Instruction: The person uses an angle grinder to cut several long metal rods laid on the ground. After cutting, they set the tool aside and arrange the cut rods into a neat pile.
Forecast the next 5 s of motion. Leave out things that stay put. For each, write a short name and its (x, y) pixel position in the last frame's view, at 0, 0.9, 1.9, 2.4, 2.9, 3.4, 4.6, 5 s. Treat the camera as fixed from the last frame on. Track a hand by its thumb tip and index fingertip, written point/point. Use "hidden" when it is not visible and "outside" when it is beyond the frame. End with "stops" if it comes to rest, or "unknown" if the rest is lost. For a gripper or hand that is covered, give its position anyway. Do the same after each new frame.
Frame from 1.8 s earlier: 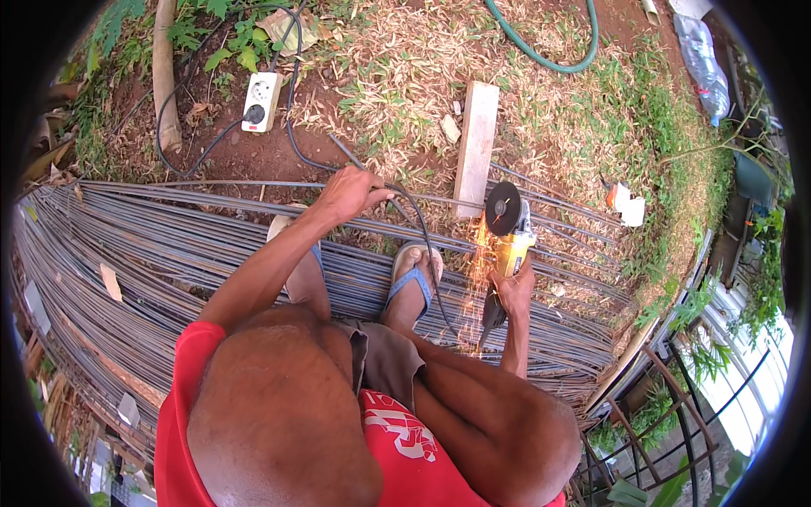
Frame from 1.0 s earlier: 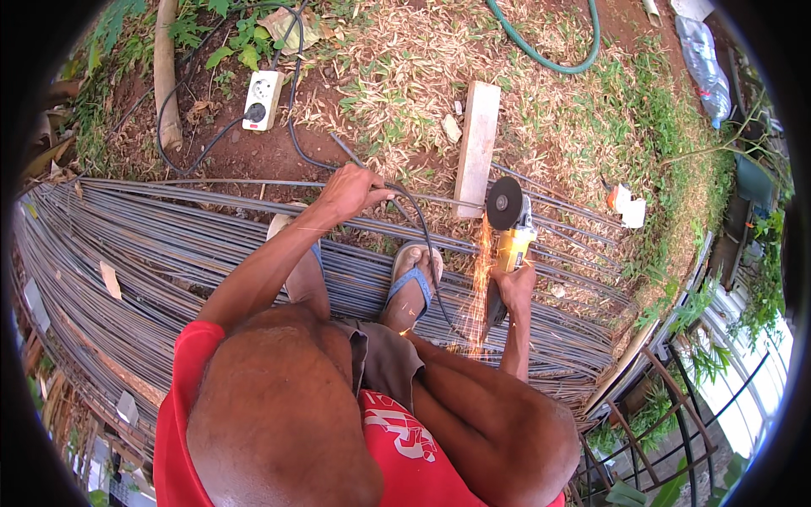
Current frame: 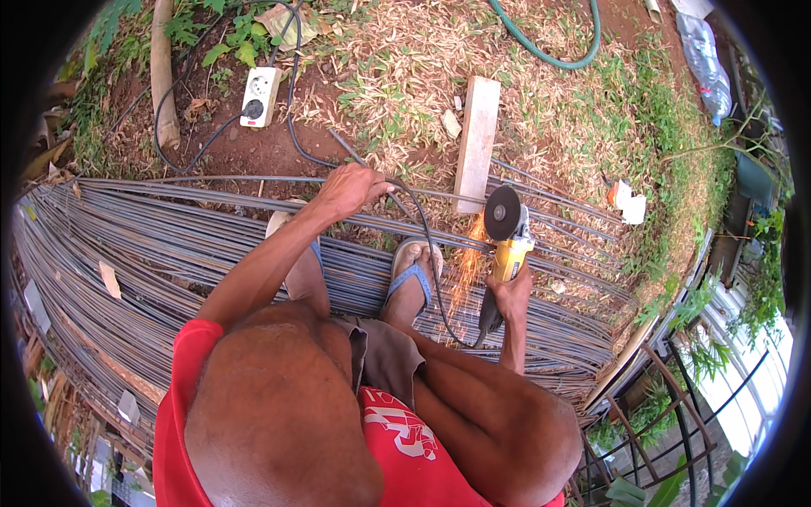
right hand: (490, 276)/(506, 260) (494, 263)/(512, 247) (489, 277)/(506, 258) (489, 277)/(506, 261) (491, 274)/(508, 257) (491, 271)/(508, 253) (494, 265)/(513, 245) (494, 266)/(513, 246)

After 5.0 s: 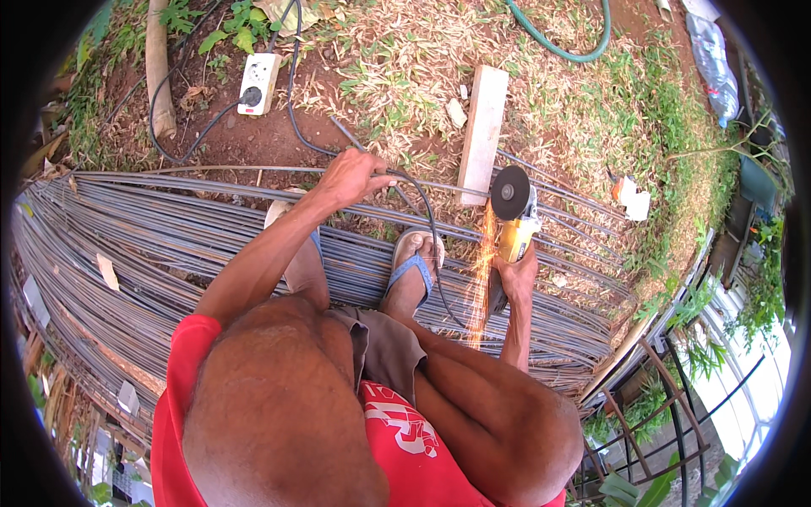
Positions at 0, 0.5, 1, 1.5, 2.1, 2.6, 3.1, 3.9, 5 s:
long steel rod: (327, 170) (328, 169) (327, 169) (327, 169) (325, 168) (325, 167) (281, 166) (298, 164) (317, 169)

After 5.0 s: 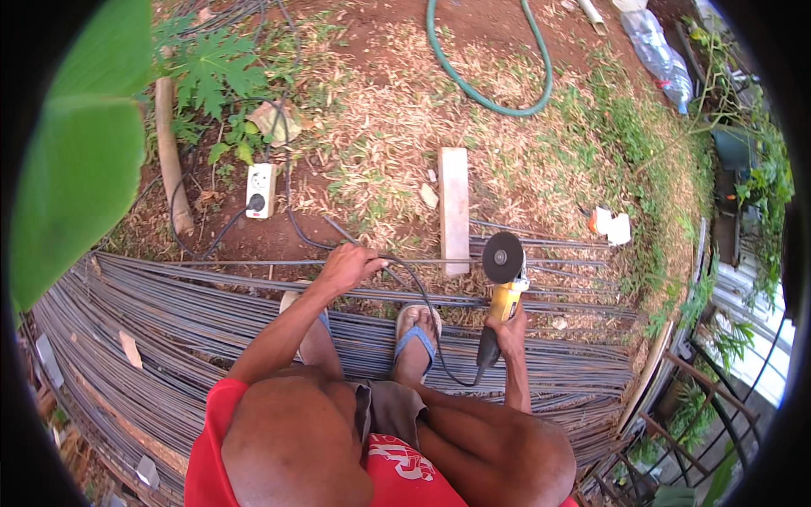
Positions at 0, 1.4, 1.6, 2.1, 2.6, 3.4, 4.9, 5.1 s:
yellow angle grinder: (504, 300) (552, 258) (562, 287) (595, 267) (565, 252) (576, 288) (583, 350) (582, 351)
long steel rod: (319, 262) (314, 265) (328, 256) (335, 276) (323, 267) (329, 262) hidden hidden
left hand: (386, 263)/(372, 264) (382, 267)/(365, 267) (391, 253)/(375, 254) (392, 278)/(378, 275) (387, 270)/(379, 264) (305, 268)/(301, 261) (439, 266)/(436, 265) (436, 266)/(432, 266)
right hand: (487, 317)/(501, 298) (541, 277)/(552, 254) (547, 307)/(561, 283) (581, 287)/(592, 260) (560, 270)/(572, 239) (559, 296)/(570, 282) (567, 360)/(570, 337) (566, 361)/(569, 340)

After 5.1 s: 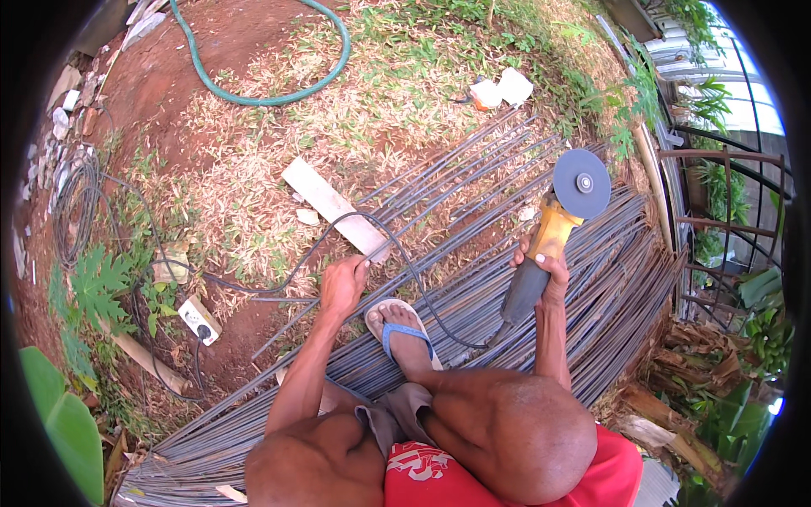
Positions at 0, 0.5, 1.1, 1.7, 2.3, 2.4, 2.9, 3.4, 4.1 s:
yellow angle grinder: (551, 233) (544, 237) (542, 238) (535, 238) (494, 244) (494, 245) (487, 252) stops
left hand: (363, 262)/(362, 263) (359, 262)/(358, 260) (364, 261)/(362, 261) (366, 261)/(364, 261) (371, 279)/(365, 237) (374, 278)/(369, 232) (376, 266)/(369, 236) (374, 267)/(368, 237) (328, 249)/(332, 229)
right hand: (541, 257)/(532, 230) (534, 260)/(524, 234) (531, 261)/(523, 236) (522, 261)/(516, 238) (482, 270)/(482, 247) (483, 272)/(483, 247) (476, 276)/(478, 250) (477, 275)/(478, 250) (471, 277)/(470, 251)

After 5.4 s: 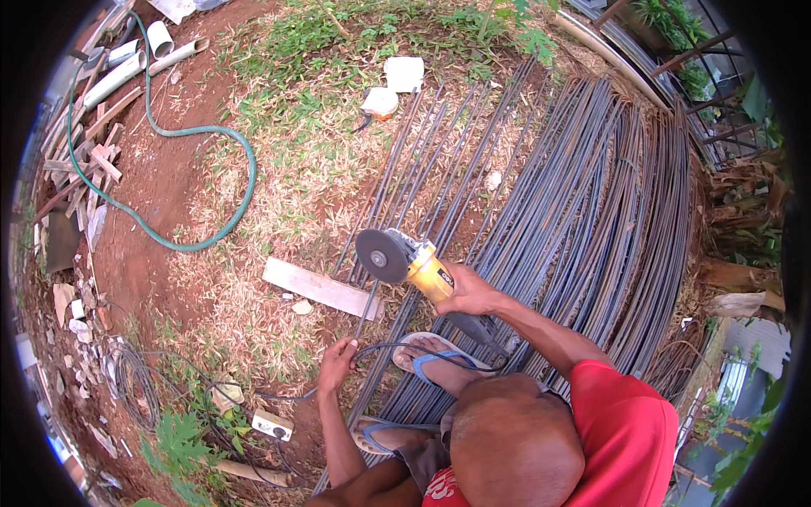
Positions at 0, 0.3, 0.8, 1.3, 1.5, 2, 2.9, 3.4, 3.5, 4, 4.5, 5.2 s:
yellow angle grinder: (431, 276) (434, 274) (428, 270) (412, 279) (412, 280) (415, 282) (417, 278) (415, 279) (414, 280) (421, 278) (430, 271) (432, 266)
shorter steel rod: (359, 333) (358, 332) (351, 348) (351, 351) (350, 351) (350, 350) (350, 356) (350, 357) (350, 357) (351, 356) (354, 357) (357, 354)
left hand: (355, 343)/(361, 342) (356, 339)/(361, 341) (356, 338)/(358, 340) (353, 338)/(354, 349) (352, 338)/(353, 350) (354, 338)/(354, 352) (355, 338)/(356, 346) (354, 337)/(354, 351) (355, 338)/(354, 351) (358, 335)/(359, 346) (360, 331)/(363, 338) (363, 327)/(366, 335)
right hand: (437, 312)/(429, 275) (439, 306)/(433, 267) (440, 301)/(436, 267) (431, 308)/(432, 276) (430, 310)/(430, 274) (431, 311)/(430, 276) (437, 306)/(431, 267) (434, 307)/(430, 265) (434, 308)/(429, 265) (435, 300)/(429, 265) (442, 298)/(432, 265) (445, 290)/(431, 261)

